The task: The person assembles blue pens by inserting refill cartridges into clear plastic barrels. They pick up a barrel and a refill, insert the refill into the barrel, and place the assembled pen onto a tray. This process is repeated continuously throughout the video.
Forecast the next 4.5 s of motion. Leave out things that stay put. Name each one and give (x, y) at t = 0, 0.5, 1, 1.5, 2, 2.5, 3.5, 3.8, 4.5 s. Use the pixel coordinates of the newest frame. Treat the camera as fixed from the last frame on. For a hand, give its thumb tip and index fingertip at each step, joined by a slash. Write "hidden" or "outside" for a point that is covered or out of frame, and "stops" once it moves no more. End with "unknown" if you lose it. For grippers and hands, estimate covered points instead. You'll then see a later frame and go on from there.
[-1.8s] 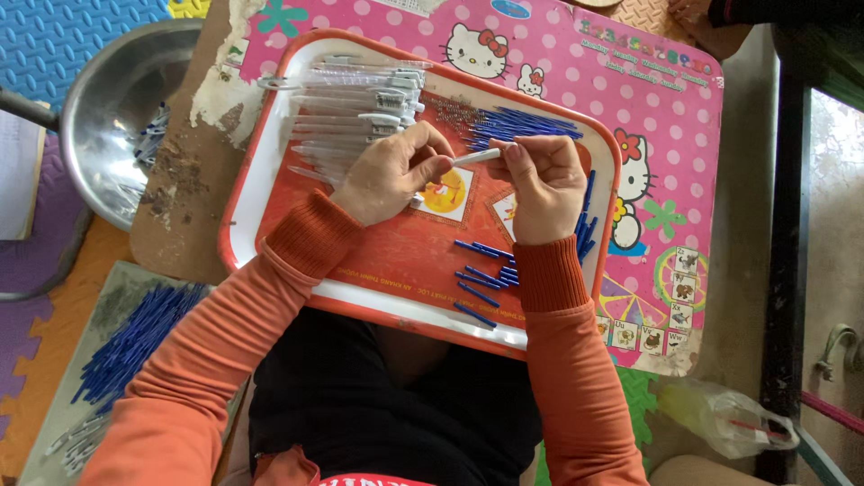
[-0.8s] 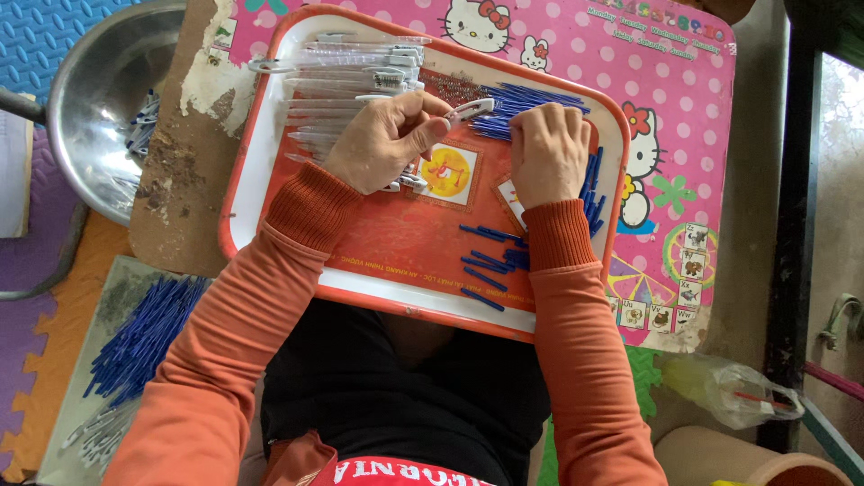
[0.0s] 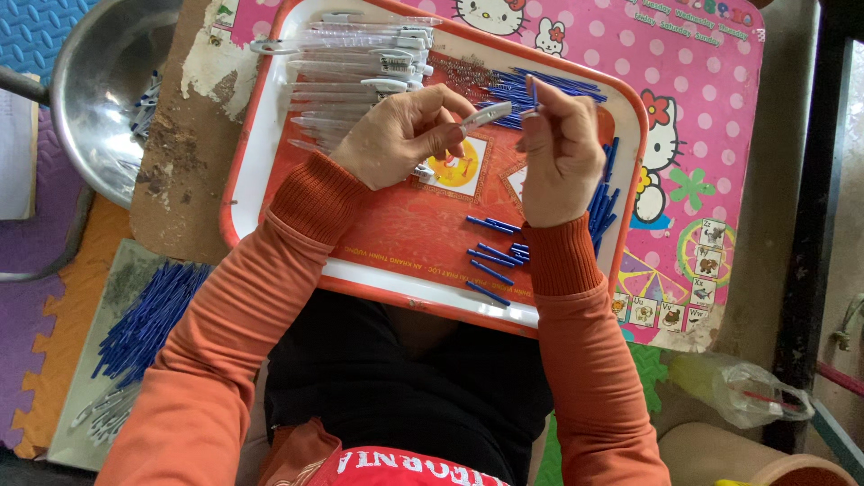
clear pen barrel with white clip: (468, 123) (471, 128) (467, 118) (464, 134) (468, 132) (468, 136) (451, 116) (454, 124) (463, 143)
short blue pen plunger: hidden hidden hidden hidden hidden hidden (480, 140) (475, 145) (508, 142)
left hand: (465, 131)/(475, 123) (467, 135)/(479, 126) (463, 126)/(474, 116) (464, 135)/(473, 125) (466, 136)/(478, 127) (466, 141)/(478, 134) (463, 130)/(457, 131) (470, 139)/(461, 136) (465, 148)/(473, 140)
right hand: (537, 111)/(535, 87) (528, 112)/(521, 106) (542, 116)/(532, 100) (541, 118)/(522, 108) (576, 152)/(601, 114) (549, 172)/(555, 154) (497, 145)/(496, 129) (484, 150)/(481, 130) (522, 138)/(508, 131)

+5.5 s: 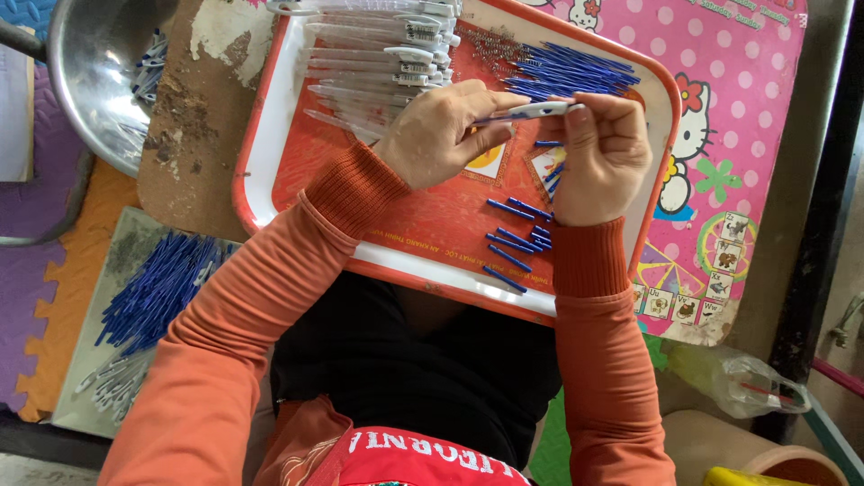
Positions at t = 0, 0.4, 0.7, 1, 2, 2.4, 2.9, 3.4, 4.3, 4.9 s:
clear pen barrel with white clip: (517, 112) (519, 113) (517, 115) (519, 116) (526, 131) (498, 89) hidden hidden hidden hidden
left hand: (510, 127)/(528, 99) (503, 120)/(516, 106) (503, 122)/(520, 107) (504, 124)/(521, 112) (516, 135)/(527, 150) (462, 95)/(490, 95) (138, 168)/(139, 178) (295, 110)/(298, 112) (491, 95)/(497, 92) (489, 109)/(504, 105)
right hand: (580, 105)/(580, 105) (589, 105)/(581, 105) (586, 106)/(577, 110) (581, 110)/(576, 109) (576, 122)/(568, 112) (595, 109)/(580, 104) (597, 97)/(581, 108) (580, 107)/(570, 112) (555, 114)/(555, 104) (558, 119)/(548, 112)

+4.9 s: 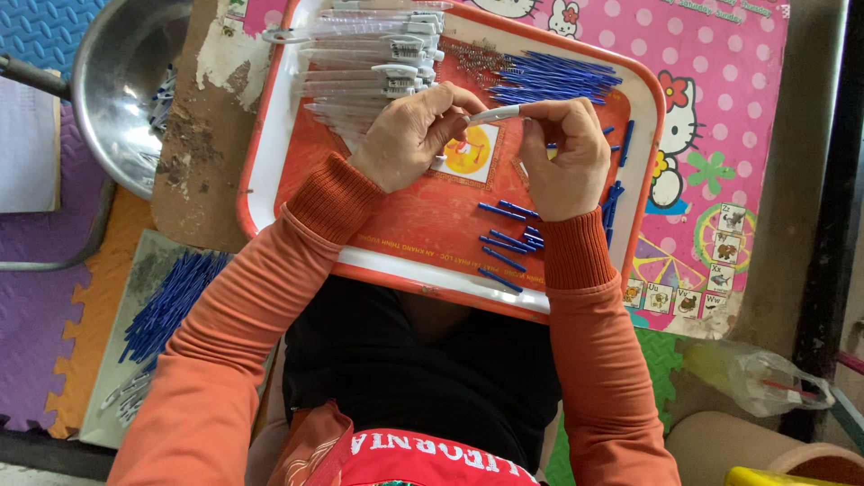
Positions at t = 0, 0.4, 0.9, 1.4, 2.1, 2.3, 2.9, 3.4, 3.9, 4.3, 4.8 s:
clear pen barrel with white clip: (478, 117) (476, 125) (470, 108) (467, 107) (466, 109) (467, 123) (473, 116) (474, 121) (476, 130) (477, 140) (481, 139)
short blue pen plunger: hidden hidden hidden hidden hidden hidden (554, 133) (537, 140) (521, 127) (518, 139) hidden
left hand: (467, 117)/(482, 113) (462, 120)/(479, 121) (455, 107)/(472, 104) (454, 107)/(470, 104) (452, 109)/(469, 105) (463, 121)/(470, 116) (460, 116)/(476, 111) (457, 118)/(477, 117) (462, 124)/(481, 125) (466, 138)/(482, 132) (474, 134)/(489, 134)
right hand: (536, 122)/(525, 116) (529, 124)/(529, 110) (557, 110)/(557, 96) (559, 102)/(558, 111) (563, 100)/(553, 110) (549, 107)/(540, 117) (575, 123)/(572, 113) (535, 137)/(541, 139) (531, 130)/(521, 124) (538, 140)/(530, 101) (516, 134)/(525, 76)

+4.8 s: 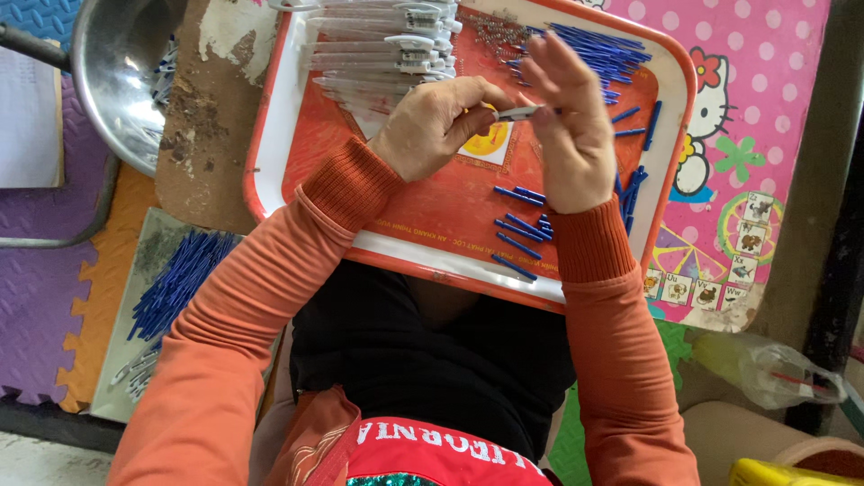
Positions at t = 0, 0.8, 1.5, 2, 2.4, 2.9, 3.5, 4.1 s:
clear pen barrel with white clip: (501, 115) (500, 109) (500, 110) (500, 108) (515, 98) stops
right hand: (538, 110)/(553, 45) (560, 91)/(555, 110) (559, 95)/(548, 92) (564, 91)/(553, 92) (593, 79)/(585, 88) (598, 82)/(592, 100) (598, 81)/(592, 96) (591, 88)/(585, 80)

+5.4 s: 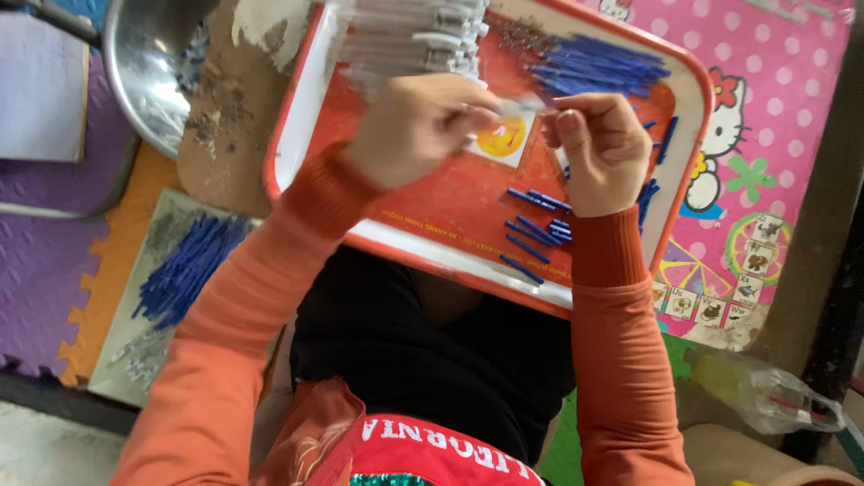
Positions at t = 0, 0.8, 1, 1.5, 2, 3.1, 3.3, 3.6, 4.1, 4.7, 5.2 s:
clear pen barrel with white clip: hidden hidden hidden (386, 15) (475, 6) (487, 36) (503, 49) (509, 63) (512, 74) (512, 78) (514, 82)
left hand: (477, 105)/(494, 103) outside (322, 7)/outside (380, 38)/(369, 19) outside (490, 46)/(502, 18) (495, 63)/(511, 36) (500, 68)/(522, 52) (504, 78)/(526, 62) (508, 77)/(525, 69) (508, 82)/(525, 71)
right hand: (570, 111)/(566, 106) (615, 101)/(608, 97) (641, 101)/(635, 95) (600, 100)/(590, 96) (562, 57)/(568, 64) (520, 97)/(528, 102) (561, 75)/(568, 82) (590, 70)/(595, 77) (584, 72)/(589, 76) (584, 79)/(585, 80) (587, 84)/(580, 84)

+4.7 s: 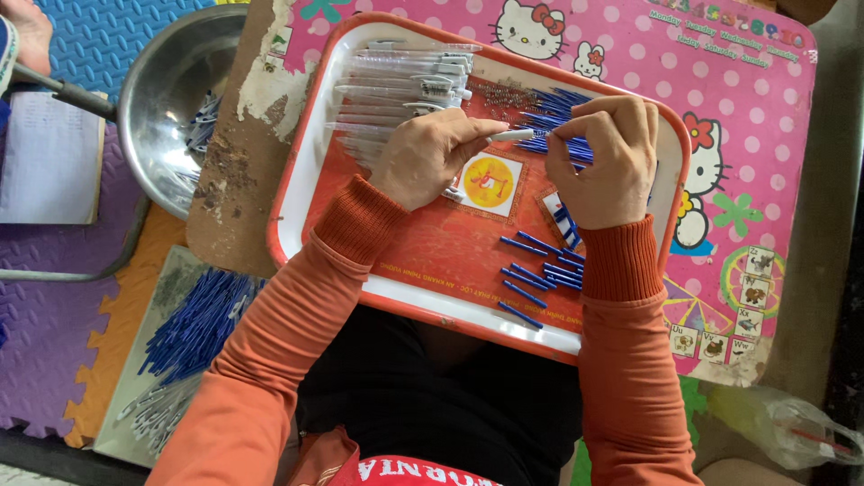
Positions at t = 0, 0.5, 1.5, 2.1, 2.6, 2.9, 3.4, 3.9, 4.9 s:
thin blue ink refill: hidden hidden hidden hidden hidden (560, 126) (546, 144) hidden hidden
left hand: (490, 136)/(505, 127) (491, 140)/(506, 130) (490, 134)/(506, 124) (488, 137)/(503, 126) (487, 130)/(502, 122) (489, 137)/(503, 128) (500, 152)/(510, 140) stops
right hand: (561, 135)/(561, 137) (564, 140)/(557, 141) (576, 142)/(571, 120) (571, 141)/(573, 134) (581, 132)/(583, 126) (589, 126)/(585, 130) (554, 141)/(546, 128) (554, 199)/(569, 185) (617, 138)/(619, 129)

